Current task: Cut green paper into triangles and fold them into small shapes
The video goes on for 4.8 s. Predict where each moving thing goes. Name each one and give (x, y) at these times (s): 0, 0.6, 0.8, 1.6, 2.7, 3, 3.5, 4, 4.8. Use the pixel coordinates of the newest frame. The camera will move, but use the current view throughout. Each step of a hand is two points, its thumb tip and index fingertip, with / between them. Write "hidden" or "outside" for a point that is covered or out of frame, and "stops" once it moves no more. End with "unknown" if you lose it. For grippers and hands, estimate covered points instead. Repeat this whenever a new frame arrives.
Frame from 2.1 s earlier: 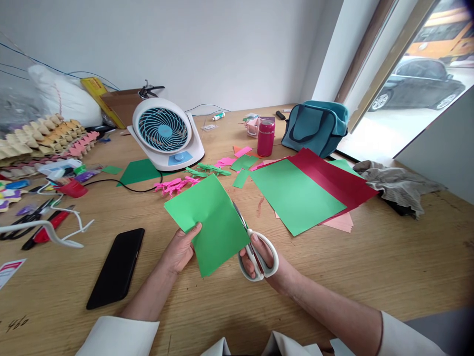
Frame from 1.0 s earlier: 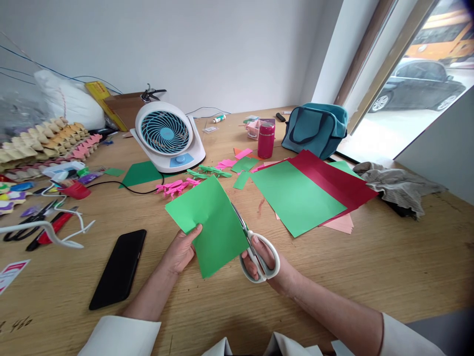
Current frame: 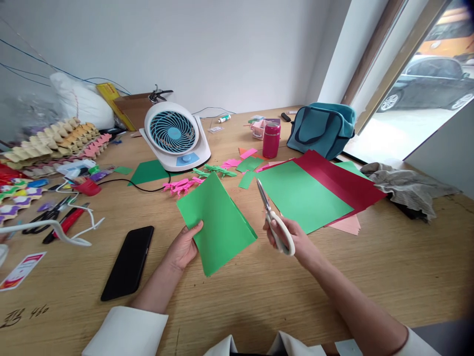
light green paper sheet: (216, 223) (207, 215) (207, 214) (206, 213) (208, 213) (212, 213) (241, 218) (256, 202) (212, 210)
light green paper sheet: hidden hidden hidden hidden hidden (196, 237) (190, 217) (205, 218) hidden
left hand: (205, 221)/(206, 215) (198, 218)/(198, 211) (197, 217)/(197, 210) (201, 220)/(201, 212) (204, 220)/(202, 214) (196, 214)/(196, 213) (185, 214)/(178, 208) (193, 218)/(186, 202) (208, 222)/(207, 211)
right hand: (267, 222)/(265, 233) (282, 219)/(287, 216) (282, 221)/(287, 216) (252, 235)/(252, 233) (249, 235)/(258, 241) (254, 233)/(261, 237) (278, 217)/(278, 218) (290, 205)/(291, 206) (276, 215)/(276, 214)

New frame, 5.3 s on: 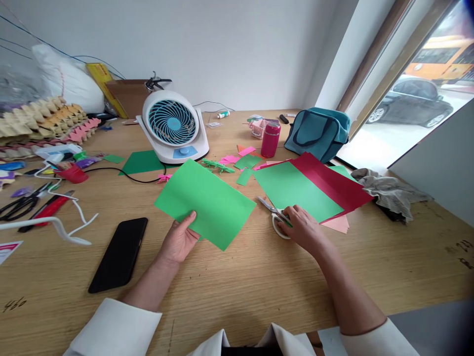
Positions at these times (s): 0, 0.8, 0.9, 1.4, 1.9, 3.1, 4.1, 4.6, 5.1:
white-handled scissors: (276, 215) (260, 233) stops
light green paper sheet: (206, 204) (199, 208) (197, 207) (196, 205) (198, 208) (196, 210) stops
left hand: (197, 211)/(193, 202) (198, 210)/(194, 203) (197, 210)/(192, 205) (196, 213)/(190, 210) (197, 214)/(191, 214) (194, 214)/(188, 220) (191, 214)/(186, 221) (191, 214)/(187, 220) (191, 214)/(187, 217)
right hand: (279, 221)/(284, 219) (252, 235)/(253, 245) (251, 236)/(251, 246) (249, 237)/(254, 247) (248, 238)/(257, 247) (248, 238)/(261, 250) stops

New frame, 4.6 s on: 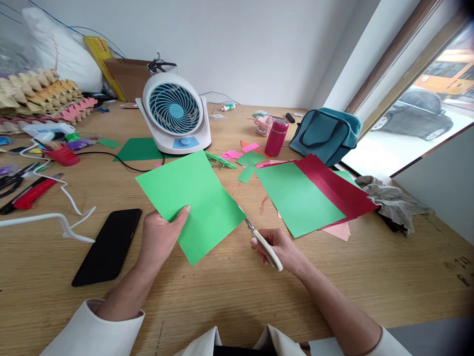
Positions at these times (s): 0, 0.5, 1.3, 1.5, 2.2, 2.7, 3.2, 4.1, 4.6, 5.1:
white-handled scissors: (258, 235) (259, 235) (258, 235) (259, 235) (259, 236) (260, 236) (281, 211) (310, 209) (307, 222) (307, 222)
light green paper sheet: (193, 204) (192, 205) (189, 203) (192, 205) (195, 206) (196, 207) (200, 209) (194, 200) (176, 191) (182, 194)
left hand: (190, 209)/(185, 215) (190, 209)/(185, 212) (188, 207)/(183, 206) (191, 208)/(186, 208) (193, 210)/(187, 212) (193, 210)/(189, 209) (197, 210)/(192, 205) (194, 208)/(188, 198) (178, 200)/(173, 190) (177, 201)/(176, 192)
right hand: (248, 239)/(260, 251) (249, 238)/(261, 250) (248, 240)/(258, 251) (248, 239)/(257, 251) (249, 238)/(256, 251) (248, 237)/(258, 249) (273, 216)/(286, 225) (309, 209)/(313, 208) (292, 208)/(297, 199) (249, 218)/(250, 205)

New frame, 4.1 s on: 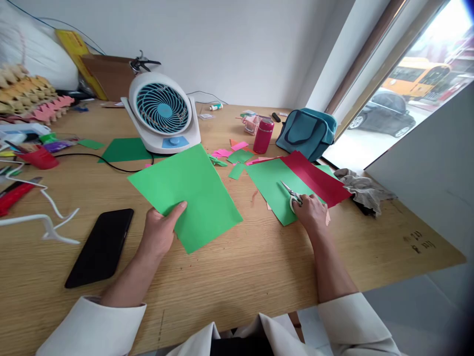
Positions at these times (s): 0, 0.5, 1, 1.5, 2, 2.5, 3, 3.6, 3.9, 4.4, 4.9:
light green paper sheet: (188, 196) (171, 187) (176, 190) (210, 209) (227, 226) (232, 237) (231, 243) (225, 265) (223, 250) (225, 233) (226, 232)
left hand: (189, 202)/(183, 194) (173, 196)/(167, 187) (172, 196)/(170, 189) (206, 216)/(206, 205) (203, 222)/(205, 225) (213, 240)/(225, 234) (227, 266)/(241, 248) (211, 224)/(212, 208) (222, 212)/(220, 201) (237, 239)/(237, 241) unknown
right hand: (296, 200)/(299, 200) (280, 200)/(284, 192) (241, 211)/(242, 199) (232, 202)/(235, 202) (251, 212)/(250, 206) (265, 243)/(254, 236) (267, 251)/(255, 247) (266, 264)/(252, 257) (256, 257)/(247, 251) (251, 246)/(249, 243) (252, 236)/(256, 236)

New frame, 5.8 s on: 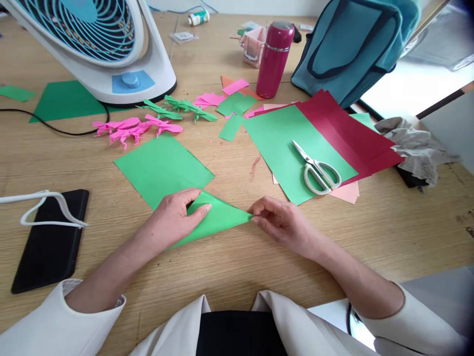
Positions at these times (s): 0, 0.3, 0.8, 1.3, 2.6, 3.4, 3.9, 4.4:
light green paper sheet: (211, 216) (215, 219) (221, 223) (216, 229) (218, 251) (236, 243) (239, 247) (240, 248)
left hand: (208, 205)/(196, 214) (213, 206)/(203, 216) (218, 211)/(217, 209) (238, 231)/(235, 221) (242, 221)/(229, 225) (247, 227)/(236, 233) (247, 232)/(238, 240) (249, 233)/(239, 241)
right hand: (255, 220)/(257, 222) (257, 221)/(258, 214) (259, 217)/(261, 213) (255, 224)/(260, 220) (268, 222)/(268, 216) (276, 208)/(268, 200) (280, 203)/(275, 198) (281, 202)/(278, 200)

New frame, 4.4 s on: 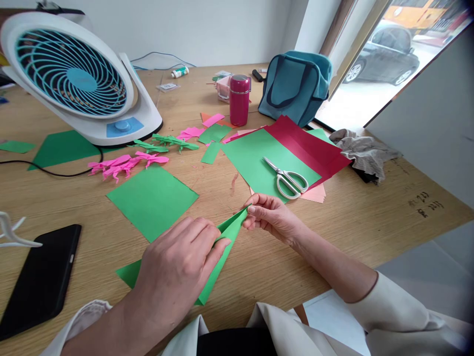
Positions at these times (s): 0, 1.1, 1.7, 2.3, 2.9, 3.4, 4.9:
light green paper sheet: (216, 252) (201, 250) (199, 253) (200, 255) (201, 253) (181, 253) (179, 257)
left hand: (223, 237)/(216, 246) (213, 224)/(204, 231) (212, 229)/(209, 230) (212, 229)/(207, 231) (210, 229)/(206, 225) (226, 261)/(230, 236) (241, 281)/(232, 235)
right hand: (247, 208)/(249, 208) (245, 213)/(247, 213) (250, 225)/(238, 230) (249, 225)/(239, 230) (244, 230)/(234, 238) (243, 231)/(234, 239) (245, 240)/(232, 237)

